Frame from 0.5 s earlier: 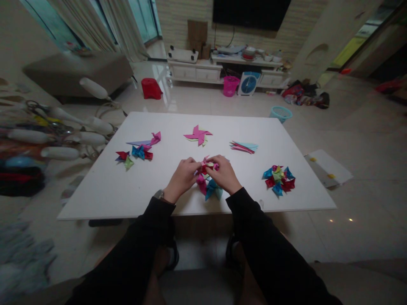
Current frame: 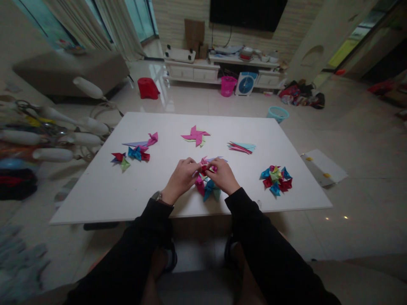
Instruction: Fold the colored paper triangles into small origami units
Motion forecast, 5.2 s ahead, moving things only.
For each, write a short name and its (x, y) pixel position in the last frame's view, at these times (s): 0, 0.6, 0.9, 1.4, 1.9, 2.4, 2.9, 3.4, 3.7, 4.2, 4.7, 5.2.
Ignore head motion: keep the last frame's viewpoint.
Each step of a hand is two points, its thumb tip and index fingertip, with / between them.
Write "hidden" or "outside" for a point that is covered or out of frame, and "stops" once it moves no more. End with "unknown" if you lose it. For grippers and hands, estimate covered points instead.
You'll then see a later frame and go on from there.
red foil origami unit: (205, 169) (201, 172) (200, 172) (200, 172) (200, 173) (200, 173) (200, 173) (200, 172) (200, 172) (200, 173) (224, 168) (289, 170)
left hand: (198, 173)/(201, 173) (199, 175)/(200, 175) (198, 175)/(199, 177) (199, 175)/(201, 176) (200, 176)/(200, 177) (200, 176)/(200, 177) (199, 176)/(200, 177) (199, 176)/(200, 177) (198, 176)/(199, 177) (191, 164)/(195, 161) (196, 168)/(202, 165) (199, 164)/(202, 162)
right hand: (207, 171)/(206, 172) (203, 173)/(202, 175) (202, 174)/(202, 175) (203, 174)/(202, 176) (203, 175)/(201, 176) (203, 176)/(202, 176) (203, 175)/(202, 177) (203, 175)/(202, 176) (203, 175)/(202, 175) (204, 172)/(203, 175) (228, 169)/(228, 171) (293, 169)/(295, 170)

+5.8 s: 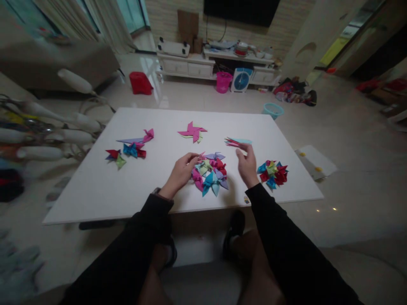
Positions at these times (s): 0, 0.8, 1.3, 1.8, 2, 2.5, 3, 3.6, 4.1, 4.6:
light green origami unit: (120, 162) (120, 162) (120, 162) (120, 162) (120, 162) (135, 158) (148, 154) (221, 156) (228, 158) (222, 165)
left hand: (196, 156)/(201, 157) (172, 144)/(184, 138) (190, 148)/(196, 140) (235, 167)/(240, 160) (233, 166)/(236, 158) unknown
right hand: (237, 152)/(237, 146) (179, 159)/(175, 143) (191, 157)/(185, 144) (232, 155)/(220, 142) (238, 155)/(228, 140) (222, 161)/(219, 147) (202, 167)/(200, 158) (243, 154)/(240, 152) (229, 160)/(225, 157) (225, 166)/(224, 167)

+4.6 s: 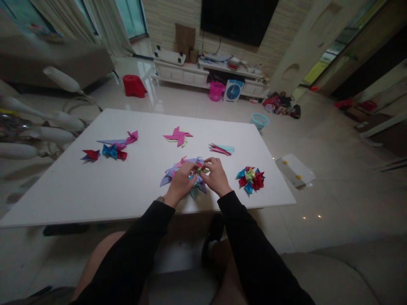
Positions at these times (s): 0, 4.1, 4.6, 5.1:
blue foil origami unit: (113, 152) (113, 152) (124, 146) (136, 140)
right hand: (200, 170)/(200, 172) (78, 173)/(76, 164) unknown

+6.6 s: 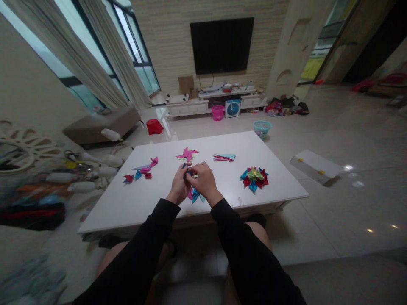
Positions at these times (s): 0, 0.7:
blue foil origami unit: (189, 170) (220, 162)
left hand: (187, 165)/(188, 165) (180, 172)/(179, 168)
right hand: (187, 174)/(187, 176) (222, 165)/(222, 167)

